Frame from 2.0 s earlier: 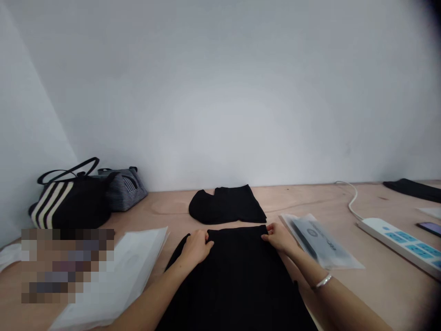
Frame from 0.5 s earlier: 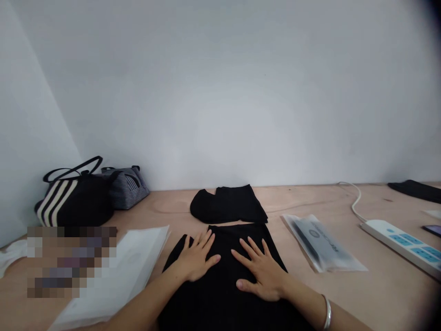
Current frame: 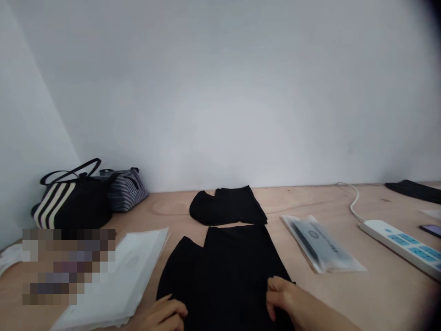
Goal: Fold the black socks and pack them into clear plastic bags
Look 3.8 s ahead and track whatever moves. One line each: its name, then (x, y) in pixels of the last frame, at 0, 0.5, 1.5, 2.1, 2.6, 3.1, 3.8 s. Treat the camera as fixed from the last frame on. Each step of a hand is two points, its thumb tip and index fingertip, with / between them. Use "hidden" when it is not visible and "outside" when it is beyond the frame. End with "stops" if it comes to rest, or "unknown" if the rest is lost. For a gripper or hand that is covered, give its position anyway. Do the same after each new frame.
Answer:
black fabric sock: (224, 276) (232, 287) (236, 267) (244, 261) (245, 261) (226, 259) (226, 256)
right hand: outside/(277, 322) (309, 301)/(283, 288) (209, 289)/(208, 254) (265, 248)/(265, 235) (272, 245)/(273, 224) (210, 262)/(209, 242) (244, 279)/(232, 264)

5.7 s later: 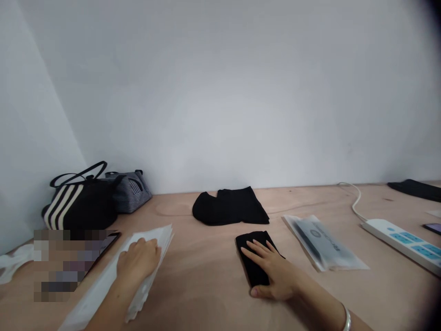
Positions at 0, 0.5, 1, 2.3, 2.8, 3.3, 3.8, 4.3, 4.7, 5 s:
black fabric sock: (258, 257) (262, 247) (252, 255) (241, 273) (237, 265) (239, 265) (235, 258) (232, 257) (228, 258) (233, 255)
clear plastic zip bag: (127, 271) (214, 265) (213, 264) (216, 243) (222, 242) (226, 246) (228, 249) (229, 253) (228, 255) (232, 253)
left hand: (158, 246)/(156, 255) (232, 250)/(232, 259) (230, 253)/(232, 258) (237, 268)/(241, 248) (232, 270)/(242, 251) (230, 271)/(247, 258) (222, 271)/(239, 254) (218, 274)/(232, 252) (202, 289)/(218, 254) (195, 286)/(209, 266)
right hand: (256, 300)/(243, 249) (252, 254)/(247, 237) (240, 255)/(233, 239) (252, 286)/(236, 254) (252, 269)/(240, 249) (254, 278)/(245, 260) (251, 265)/(248, 266) (244, 269)/(244, 261) (232, 277)/(236, 268) (207, 289)/(211, 276)

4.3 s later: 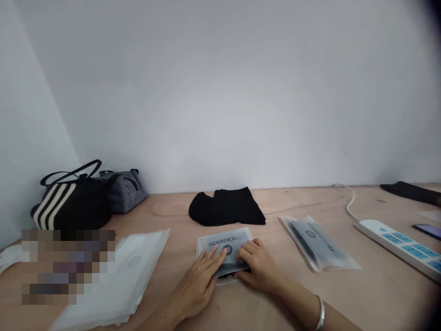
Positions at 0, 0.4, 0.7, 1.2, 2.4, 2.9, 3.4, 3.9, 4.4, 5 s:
black fabric sock: (228, 208) (228, 208) (228, 208) (228, 208) (228, 208) (228, 208) (228, 205) (227, 205) (234, 256) (228, 270)
clear plastic zip bag: (225, 254) (224, 255) (228, 254) (226, 252) (228, 249) (312, 235) (315, 238) stops
left hand: (213, 275)/(228, 252) (197, 290)/(213, 254) (190, 287)/(204, 267) (194, 280)/(201, 284) (200, 239)/(204, 231) (212, 250)/(210, 237) (214, 230)/(219, 225) (216, 217)/(214, 213) (211, 268)/(214, 272) (219, 327)/(216, 287)
right hand: (239, 269)/(240, 262) (227, 278)/(232, 269) (202, 290)/(206, 277) (239, 274)/(242, 284) (239, 265)/(219, 253) (293, 231)/(294, 222) (247, 228)/(244, 229) (251, 217)/(246, 218) (265, 287)/(264, 282) (260, 309)/(247, 266)

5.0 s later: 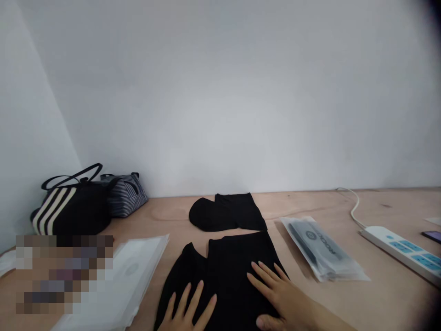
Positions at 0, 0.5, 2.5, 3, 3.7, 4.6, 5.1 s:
black fabric sock: (227, 283) (235, 284) (233, 298) (230, 270) (233, 270) (243, 266) (252, 264)
left hand: outside/(216, 297) (214, 251)/(210, 252) (183, 308)/(187, 309) (203, 243)/(205, 242) (198, 257)/(197, 246) (216, 246)/(213, 228) (254, 297)/(252, 258)
right hand: (262, 324)/(248, 276) (268, 246)/(269, 238) (306, 319)/(285, 313) (265, 247)/(256, 242) (232, 263)/(233, 250) (261, 249)/(261, 239) (272, 254)/(274, 236)

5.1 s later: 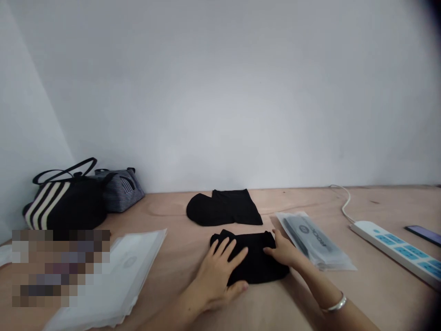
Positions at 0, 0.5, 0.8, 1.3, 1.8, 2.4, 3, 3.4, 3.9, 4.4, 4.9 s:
black fabric sock: (248, 257) (231, 257) (228, 257) (233, 254) (226, 260) (229, 265) (243, 251) (245, 251) (251, 239) (243, 253) (244, 253)
clear plastic zip bag: (114, 277) (114, 277) (114, 277) (114, 277) (114, 277) (114, 277) (118, 274) (147, 268) (211, 264) stops
left hand: (249, 287)/(248, 251) (196, 252)/(198, 240) (192, 248)/(195, 242) (226, 264)/(232, 242) (213, 279)/(223, 250) (220, 264)/(225, 243) (163, 250)/(154, 251) (172, 247)/(171, 255) (226, 249)/(228, 254) (223, 252)/(227, 259) (225, 244)/(228, 255)
right hand: (267, 248)/(269, 231) (234, 234)/(238, 212) (210, 263)/(210, 232) (243, 280)/(236, 246) (246, 266)/(234, 250) (237, 267)/(227, 245) (239, 259)/(239, 241) (240, 284)/(234, 242) (248, 254)/(240, 235) (237, 257)/(228, 243) (228, 263)/(221, 247)

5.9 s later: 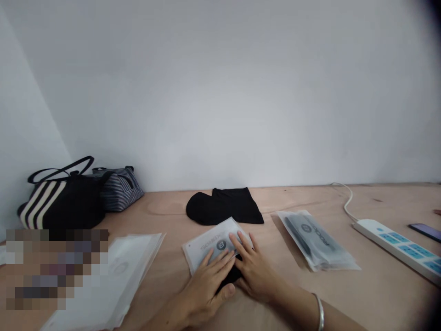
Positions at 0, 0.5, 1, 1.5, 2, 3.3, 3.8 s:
black fabric sock: (230, 268) (230, 265) (226, 261) (224, 257) (228, 255) stops
clear plastic zip bag: (215, 248) (220, 247) (222, 250) (223, 254) (228, 253) stops
left hand: (234, 287)/(239, 257) (223, 280)/(231, 260) (219, 273)/(229, 261) (212, 271)/(222, 263) (188, 276)/(197, 277) (228, 266)/(226, 241) (224, 264)/(223, 239)
right hand: (236, 283)/(226, 252) (243, 279)/(235, 258) (241, 264)/(240, 262) (245, 269)/(240, 261) (200, 286)/(202, 280) (234, 288)/(225, 242) (231, 281)/(223, 245)

